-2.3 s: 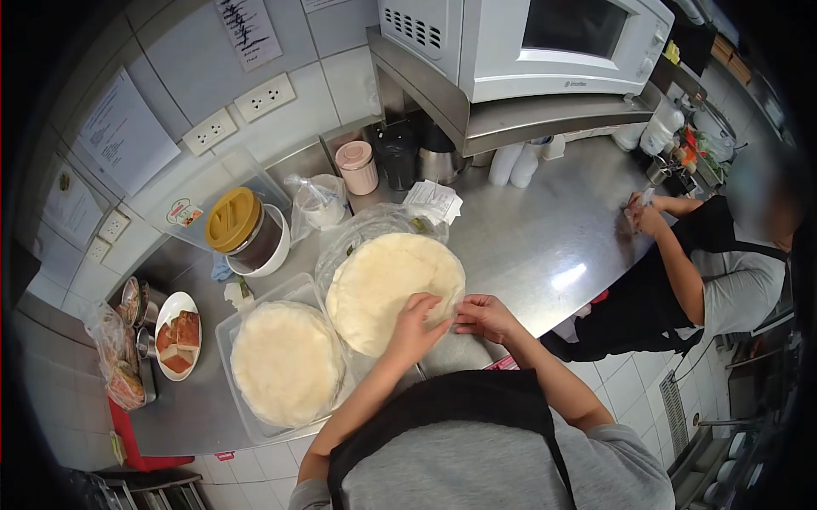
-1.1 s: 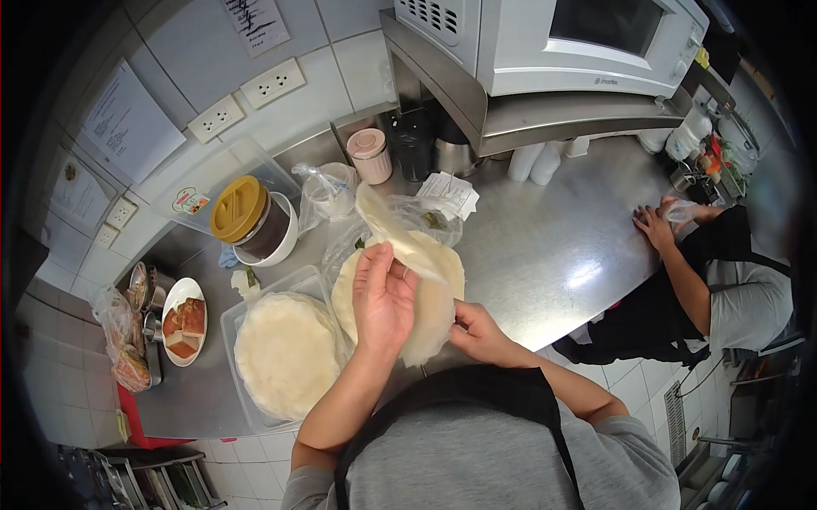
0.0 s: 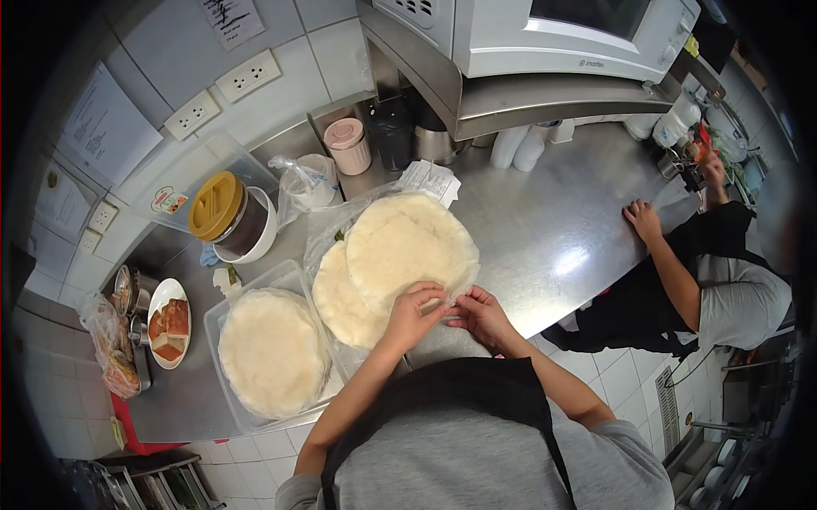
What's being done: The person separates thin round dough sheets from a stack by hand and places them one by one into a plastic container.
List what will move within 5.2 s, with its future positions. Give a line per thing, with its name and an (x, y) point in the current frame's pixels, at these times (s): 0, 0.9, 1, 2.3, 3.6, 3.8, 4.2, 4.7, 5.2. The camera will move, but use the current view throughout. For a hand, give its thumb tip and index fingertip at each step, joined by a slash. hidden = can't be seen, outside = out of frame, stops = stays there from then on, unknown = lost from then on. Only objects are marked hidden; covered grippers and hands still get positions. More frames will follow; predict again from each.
thin round dough sheet: (411, 252) (401, 251) (402, 252) (381, 299) (354, 266) (345, 272) (322, 280) (289, 280) (289, 280)
thin round dough sheet: hidden hidden hidden hidden (492, 248) (550, 247) (486, 281) (401, 272) (399, 273)
left hand: (446, 307)/(444, 294) (428, 281)/(427, 282) (430, 278)/(427, 278) (413, 245)/(404, 253) (297, 258)/(300, 278) (295, 272)/(292, 283) (413, 312)/(389, 260) (355, 288)/(365, 283) (357, 319)/(364, 304)
right hand: (460, 297)/(454, 295) (453, 276)/(449, 275) (449, 269)/(446, 265) (436, 265)/(431, 251) (545, 229)/(539, 213) (597, 220)/(594, 202) (511, 242)/(496, 209) (450, 249)/(443, 209) (401, 340)/(393, 315)

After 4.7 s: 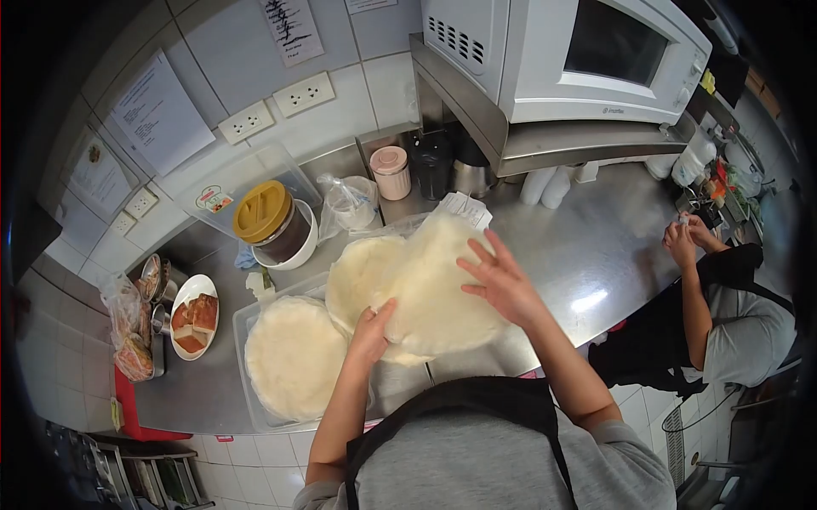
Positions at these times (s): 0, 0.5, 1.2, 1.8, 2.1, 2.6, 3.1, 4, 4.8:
thin round dough sheet: (437, 291) (432, 292) (435, 290) (415, 318) (422, 308) (416, 306) (412, 308) (421, 300) (415, 301)
left hand: (391, 302)/(399, 300) (389, 332)/(397, 319) (394, 327)/(401, 316) (361, 301)/(376, 288) (361, 297)/(350, 276) (457, 331)/(457, 311) (446, 321)/(452, 322) (360, 271)/(365, 263) (463, 315)/(461, 308)
right hand: (484, 271)/(480, 236) (429, 354)/(424, 331) (416, 340)/(416, 326) (461, 265)/(452, 249) (483, 285)/(475, 282) (480, 316)/(473, 314) (467, 323)/(461, 317) (494, 301)/(485, 296) (471, 315)/(466, 316)

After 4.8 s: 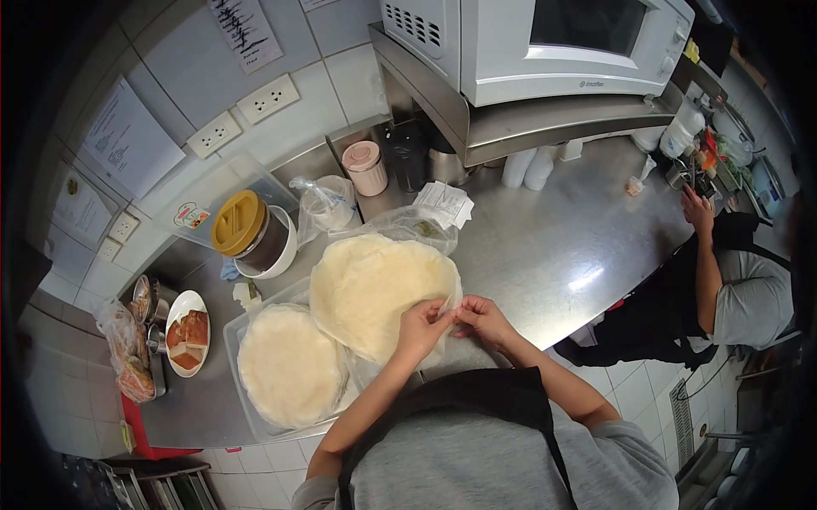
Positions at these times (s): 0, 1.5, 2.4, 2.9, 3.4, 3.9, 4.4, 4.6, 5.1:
thin round dough sheet: hidden (390, 303) (384, 311) (386, 321) (362, 279) (389, 317) (384, 320) (371, 299) (386, 322)
thin round dough sheet: (398, 300) (416, 307) (417, 305) (426, 313) (432, 260) (429, 318) (437, 304) (434, 278) (438, 305)
left hand: (449, 310)/(446, 302) (391, 278)/(385, 293) (357, 306)/(351, 319) (386, 273)/(386, 283) (318, 276)/(323, 290) (364, 293)/(372, 283) (375, 280)/(363, 290) (341, 274)/(332, 291) (359, 300)/(351, 299)
right hand: (457, 309)/(452, 310) (437, 280)/(445, 293) (406, 278)/(418, 272) (400, 282)/(407, 282) (468, 232)/(463, 245) (437, 287)/(425, 288) (426, 263)/(432, 263) (463, 224)/(470, 240) (463, 259)/(473, 272)

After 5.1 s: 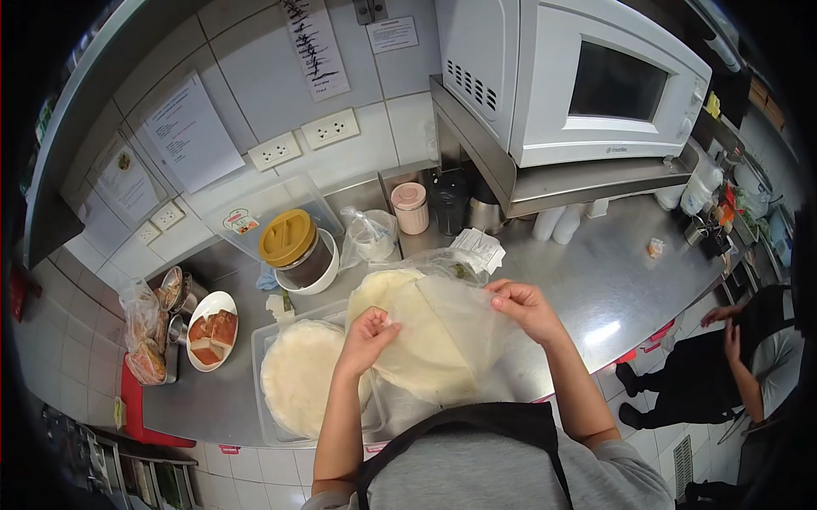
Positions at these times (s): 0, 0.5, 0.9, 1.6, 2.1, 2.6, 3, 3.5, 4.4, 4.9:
thin round dough sheet: (419, 347) (434, 354) (430, 358) (401, 310) (373, 332) (347, 351) (281, 353) (317, 377) hidden hidden
thin round dough sheet: (470, 334) (475, 350) (469, 358) (484, 303) (487, 306) (484, 316) (489, 325) (479, 332) (297, 375) (286, 374)
left hand: (398, 324)/(389, 322) (427, 324)/(430, 331) (422, 322)/(420, 332) (353, 306)/(359, 319) (298, 320)/(310, 330) (264, 339)/(276, 351) (236, 318)/(251, 317) (279, 366)/(271, 358) (246, 362)/(269, 358) (262, 368)/(249, 346)
right hand: (496, 296)/(503, 309) (476, 334)/(470, 301) (454, 324)/(455, 324) (514, 274)/(512, 293) (539, 263)/(529, 277) (537, 272)/(529, 278) (525, 292)/(521, 296) (509, 296)/(504, 300) (328, 346)/(334, 334) (314, 367)/(305, 337)

